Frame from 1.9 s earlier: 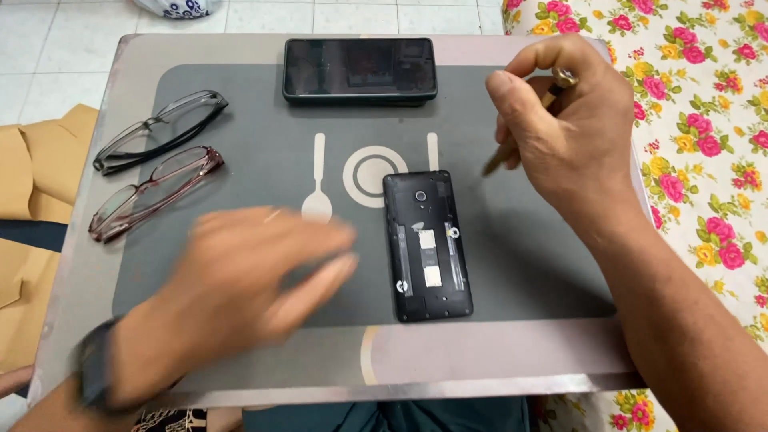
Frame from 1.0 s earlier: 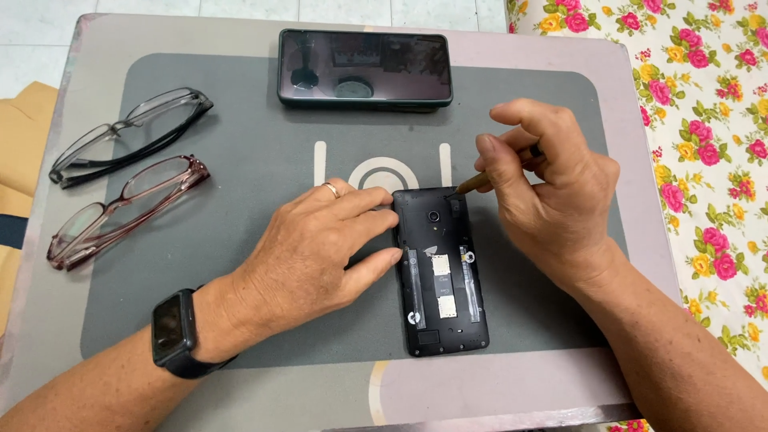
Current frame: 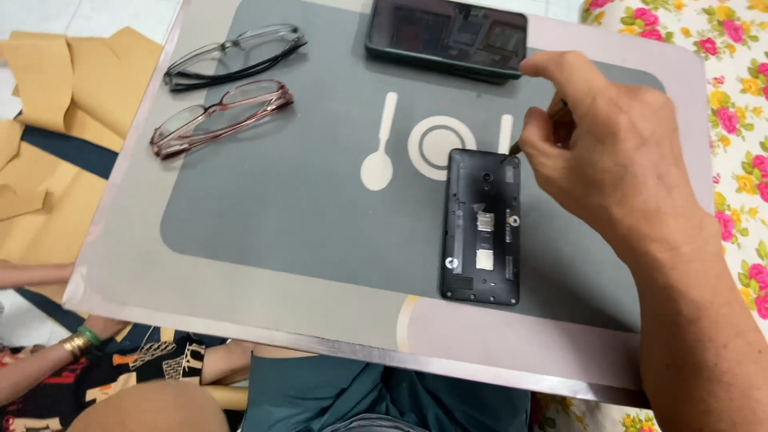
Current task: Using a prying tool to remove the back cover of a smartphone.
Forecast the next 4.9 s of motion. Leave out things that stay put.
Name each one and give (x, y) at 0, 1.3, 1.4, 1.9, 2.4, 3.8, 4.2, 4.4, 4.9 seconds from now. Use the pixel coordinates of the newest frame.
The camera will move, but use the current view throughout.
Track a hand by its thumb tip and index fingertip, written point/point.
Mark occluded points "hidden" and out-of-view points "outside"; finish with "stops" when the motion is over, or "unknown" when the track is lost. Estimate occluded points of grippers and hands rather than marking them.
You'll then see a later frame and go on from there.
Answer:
thin brass-colored screwdriver tool: (536, 130) (536, 143) (538, 139) (540, 145) (538, 147) (542, 147) (545, 144) stops
right hand: (552, 117)/(531, 68) (528, 121)/(516, 86) (514, 126)/(519, 75) (541, 127)/(517, 83) (524, 125)/(532, 88) (520, 133)/(528, 90) (527, 143)/(524, 88) (519, 138)/(523, 99) (531, 143)/(525, 91)

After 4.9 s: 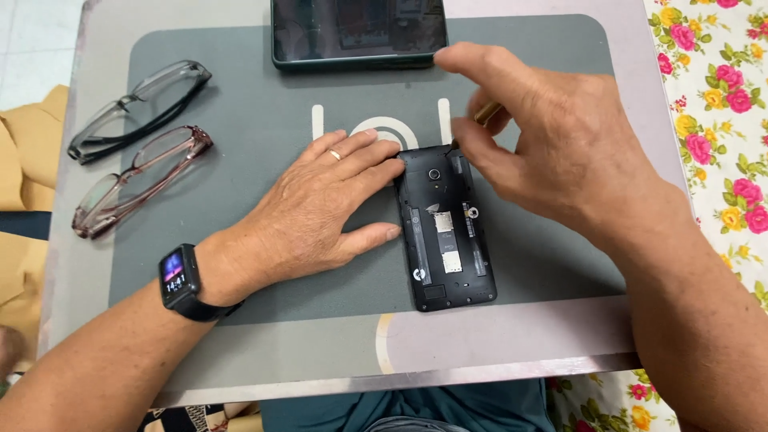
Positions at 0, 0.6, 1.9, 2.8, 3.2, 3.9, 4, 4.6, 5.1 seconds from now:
black smartphone with exposed back: (445, 227) (445, 227) (445, 227) (445, 227) (445, 227) (445, 226) (444, 226) (438, 231) (415, 230)
thin brass-colored screwdriver tool: (484, 118) (509, 110) (499, 114) (499, 113) (497, 111) (499, 109) (500, 106) (490, 108) (469, 113)
left hand: (394, 233)/(401, 167) (393, 234)/(399, 168) (390, 237)/(398, 169) (393, 238)/(408, 172) (401, 244)/(414, 185) (463, 202)/(428, 154) (470, 213)/(428, 145) (495, 295)/(484, 244) (462, 308)/(454, 268)
right hand: (467, 119)/(444, 68) (481, 92)/(483, 47) (494, 104)/(472, 59) (489, 85)/(472, 69) (501, 113)/(455, 64) (501, 117)/(454, 53) (473, 93)/(471, 48) (483, 78)/(469, 65) (468, 99)/(424, 59)

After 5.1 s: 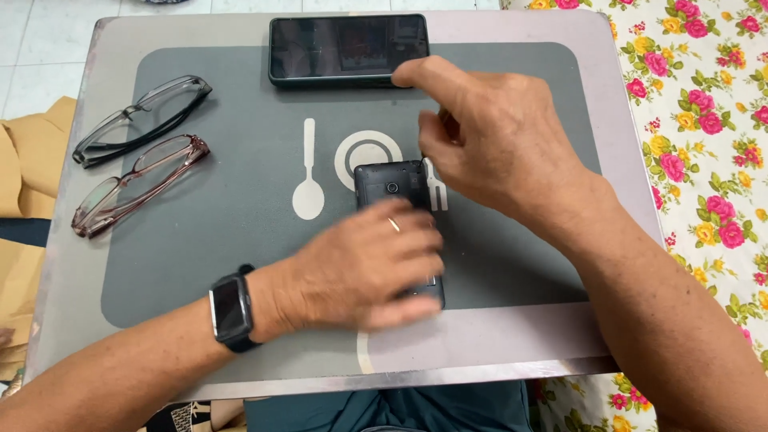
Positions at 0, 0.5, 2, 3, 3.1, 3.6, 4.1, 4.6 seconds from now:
thin brass-colored screwdriver tool: (446, 126) (436, 117) (449, 126) (460, 110) (464, 97) (469, 84) (484, 76) (499, 74)
tiny dark screw: hidden hidden hidden (406, 149) (408, 134) (403, 109) stops
left hand: (439, 307)/(433, 270) (401, 197)/(385, 162) (398, 204)/(382, 170) (392, 207)/(378, 174) (391, 206)/(377, 174) (406, 117)/(410, 92) (401, 105)/(385, 129) (347, 146)/(350, 158)
right hand: (445, 114)/(405, 78) (448, 120)/(405, 78) (440, 118)/(418, 74) (471, 105)/(436, 59) (488, 81)/(456, 38) (487, 74)/(480, 42) (503, 64)/(495, 29) (517, 43)/(505, 8)

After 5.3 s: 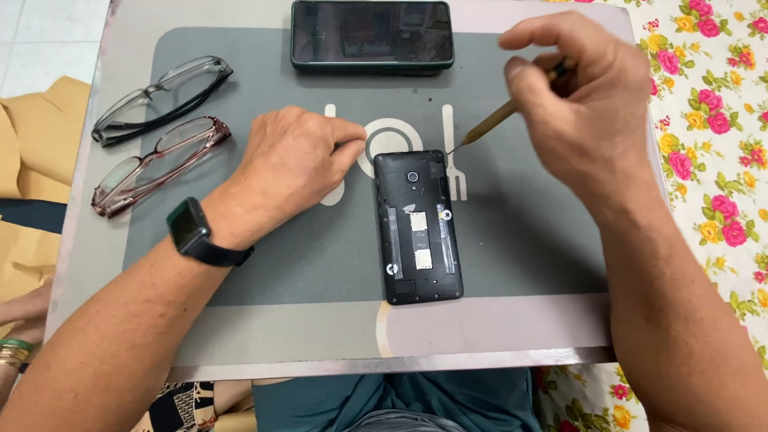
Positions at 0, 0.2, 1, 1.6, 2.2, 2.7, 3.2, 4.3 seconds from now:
thin brass-colored screwdriver tool: (506, 110) (488, 117) (465, 123) (444, 123) (446, 117) (440, 115) (447, 121) (448, 121)
left hand: (347, 140)/(329, 162) (356, 140)/(334, 162) (376, 166)/(391, 159) (376, 167)/(392, 156) (385, 190)/(411, 180) stops
right hand: (518, 62)/(503, 49) (497, 78)/(480, 62) (463, 98)/(445, 66) (446, 102)/(408, 72) (442, 89)/(409, 62) (441, 123)/(395, 74) (435, 110)/(412, 81) (428, 109)/(419, 76)

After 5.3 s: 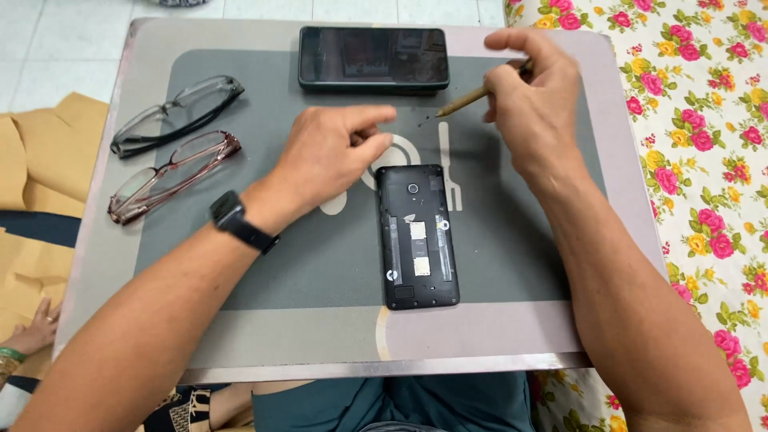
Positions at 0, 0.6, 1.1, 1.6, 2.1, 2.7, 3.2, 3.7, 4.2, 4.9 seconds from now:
thin brass-colored screwdriver tool: (478, 94) (467, 92) (497, 81) (513, 93) (497, 90) (429, 139) (418, 143) (383, 139) (387, 133) hidden
left hand: (383, 136)/(397, 117) (410, 116)/(417, 113) (403, 112)/(402, 129) (373, 144)/(365, 153) (351, 172)/(358, 168) (372, 203)/(359, 201) (372, 204)/(363, 201) (368, 205)/(368, 196) (388, 235)/(393, 221) (380, 235)/(389, 221)
right hand: (495, 81)/(484, 46) (482, 86)/(474, 52) (517, 73)/(512, 38) (523, 74)/(518, 30) (493, 65)/(496, 29) (420, 119)/(415, 82) (408, 126)/(400, 94) (388, 126)/(344, 93) (375, 103)/(368, 104) (373, 109)/(351, 103)

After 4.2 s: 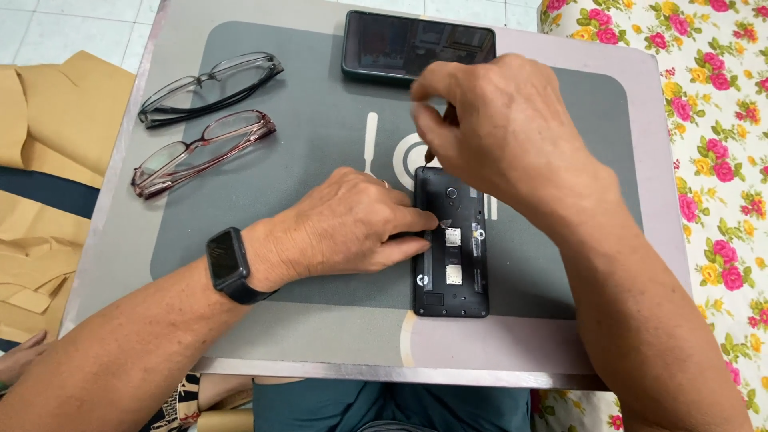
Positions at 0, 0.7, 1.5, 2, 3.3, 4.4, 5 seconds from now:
black smartphone with exposed back: (451, 241) (450, 244) (451, 244) (454, 245) (461, 249) (463, 231) (464, 230)
left hand: (425, 240)/(431, 226) (416, 238)/(426, 225) (415, 240)/(428, 222) (416, 242)/(428, 219) (453, 310)/(458, 251) (478, 311)/(461, 236) (478, 308)/(459, 238)
right hand: (434, 102)/(425, 102) (430, 108)/(408, 99) (441, 118)/(411, 108) (440, 92)/(444, 110) (460, 112)/(435, 101) (456, 84)/(463, 109) (468, 117)/(417, 80)

